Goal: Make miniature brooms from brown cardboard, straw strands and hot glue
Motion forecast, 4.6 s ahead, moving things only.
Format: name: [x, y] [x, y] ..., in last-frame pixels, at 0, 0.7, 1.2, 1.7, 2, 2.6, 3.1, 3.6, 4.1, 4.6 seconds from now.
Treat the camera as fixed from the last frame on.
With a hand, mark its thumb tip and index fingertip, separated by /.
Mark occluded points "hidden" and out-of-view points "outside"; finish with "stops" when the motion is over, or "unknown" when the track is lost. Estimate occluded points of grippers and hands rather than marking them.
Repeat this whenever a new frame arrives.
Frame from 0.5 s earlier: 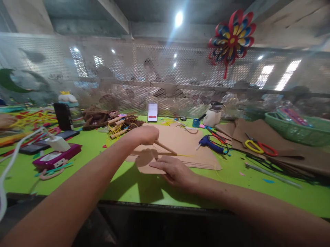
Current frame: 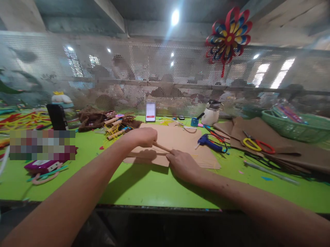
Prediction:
miniature broom with cardboard handle: [157, 145] [155, 151] [158, 153] [158, 157] [158, 154] [158, 153] [159, 154] [157, 154] [158, 157] [158, 159]
small brown cardboard piece: [161, 161] [164, 167] stops
yellow string: [180, 156] [175, 154] [185, 156] [187, 161] [187, 163] [180, 162] [186, 165] [187, 161] stops
left hand: [149, 146]/[151, 147] [148, 155]/[147, 158] [153, 158]/[150, 161] [157, 155]/[158, 159] [158, 154]/[157, 155] [157, 162]/[154, 156] [156, 164]/[154, 157] [155, 163]/[157, 152] [156, 154]/[159, 156] [156, 158]/[158, 158]
right hand: [172, 162]/[169, 163] [179, 156]/[180, 158] [189, 157]/[191, 158] [192, 163]/[195, 163] [193, 160]/[195, 163] [194, 162]/[184, 157] [195, 168]/[184, 166] [192, 162]/[206, 165] stops

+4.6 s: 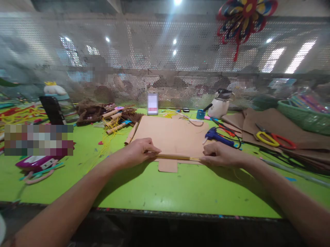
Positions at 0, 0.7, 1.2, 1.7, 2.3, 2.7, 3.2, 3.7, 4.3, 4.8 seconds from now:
miniature broom with cardboard handle: [161, 155] [158, 155] [156, 156] [154, 155] [160, 151] [160, 156] [161, 157] [162, 156] [161, 155] [165, 154]
small brown cardboard piece: [168, 165] [165, 166] [164, 165] [168, 154] [167, 153] [167, 155] [167, 158] [166, 156] [169, 156] [169, 154]
yellow string: [195, 159] [220, 166] [208, 164] hidden hidden hidden hidden hidden hidden hidden
left hand: [158, 155]/[161, 154] [159, 158]/[159, 158] [157, 157]/[160, 159] [156, 157]/[152, 162] [162, 153]/[165, 152] [164, 156]/[165, 155] [165, 159]/[162, 157] [166, 159]/[164, 157] [165, 153]/[164, 156] [166, 154]/[165, 154]
right hand: [201, 160]/[215, 162] [177, 174]/[179, 175] [175, 175]/[174, 177] [169, 155]/[171, 154] [167, 148]/[167, 151] [171, 150]/[172, 153] [167, 159]/[171, 157] [168, 160]/[170, 159] [168, 155]/[174, 159] [171, 155]/[175, 158]

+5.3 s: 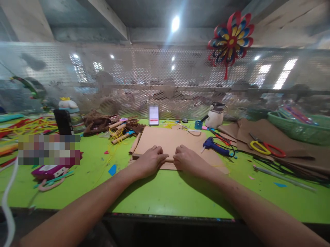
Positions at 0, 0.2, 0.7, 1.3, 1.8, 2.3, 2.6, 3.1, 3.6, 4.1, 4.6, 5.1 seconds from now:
miniature broom with cardboard handle: [165, 159] [165, 159] [164, 157] [164, 154] [164, 153] [165, 151] [161, 139] [158, 133] [157, 129] [159, 131] [159, 133] [163, 132]
small brown cardboard piece: [170, 160] [170, 159] [170, 157] [170, 154] [169, 153] [170, 151] [173, 146] [168, 140] [169, 137] [169, 142] [172, 145] [173, 143]
yellow string: hidden hidden hidden hidden hidden hidden hidden [207, 165] [212, 165] [210, 166] [216, 170] [204, 168]
left hand: [167, 161]/[168, 161] [166, 158]/[167, 155] [165, 157]/[162, 160] [165, 155]/[164, 156] [165, 153]/[163, 156] [167, 149]/[166, 156] [173, 147]/[174, 149] [170, 138]/[170, 139] [170, 137]/[171, 135] [170, 138]/[171, 138] [168, 136]/[169, 136] [171, 137]/[172, 137]
right hand: [177, 165]/[178, 166] [177, 162]/[177, 164] [177, 157]/[176, 157] [174, 154]/[178, 158] [174, 155]/[175, 156] [174, 152]/[176, 155] [175, 148]/[176, 151] [174, 148]/[169, 146] [175, 147]/[169, 142] [172, 149]/[168, 146] [178, 143]/[176, 150] [172, 141]/[170, 151]

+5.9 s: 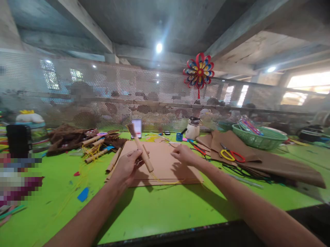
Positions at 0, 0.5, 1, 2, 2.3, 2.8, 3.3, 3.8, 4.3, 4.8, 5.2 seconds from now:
miniature broom with cardboard handle: [141, 148] [141, 152] [144, 154] [155, 161] stops
small brown cardboard piece: [147, 161] [146, 166] [148, 169] [155, 181] stops
blue hot glue gun: [189, 156] [188, 156] [192, 152] [181, 154] [181, 154] [182, 154] [180, 154] [180, 154] [181, 154] [179, 155] [181, 153]
yellow string: [168, 181] [169, 188] stops
left hand: [143, 151]/[145, 152] [145, 153]/[146, 155] [147, 156]/[149, 158] [158, 162]/[159, 162] stops
right hand: [173, 155]/[176, 161] [195, 162]/[192, 159] [192, 156]/[193, 157] [186, 159]/[185, 166] [185, 159]/[185, 167] [186, 159]/[186, 167] [184, 160]/[183, 166] [183, 161]/[183, 167] [184, 160]/[184, 167] [183, 161]/[184, 167] [185, 159]/[184, 166]

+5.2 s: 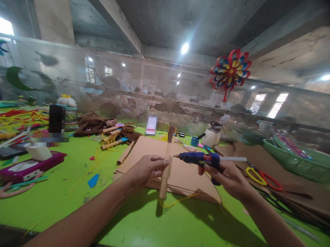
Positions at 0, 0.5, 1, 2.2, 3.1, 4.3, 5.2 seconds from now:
blue hot glue gun: [202, 159] [198, 163] [199, 162] [198, 162] [198, 171] [200, 172] [200, 169]
yellow string: [184, 198] [183, 199] [183, 199] [183, 204] [183, 207] stops
right hand: [205, 168]/[201, 175] [202, 171]/[201, 179] [203, 169]/[203, 178] [203, 170]/[202, 177] [202, 181]/[202, 188] [203, 182]/[201, 186] [204, 178]/[203, 184]

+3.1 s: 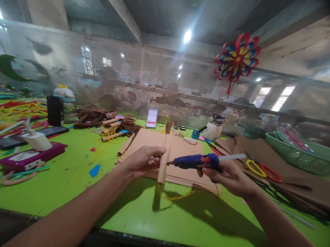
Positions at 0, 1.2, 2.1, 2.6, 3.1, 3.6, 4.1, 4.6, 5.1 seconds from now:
right hand: [203, 172]/[201, 178] [203, 173]/[201, 176] [204, 169]/[203, 174] [204, 170]/[203, 174] [205, 168]/[202, 171] [206, 171]/[203, 175] stops

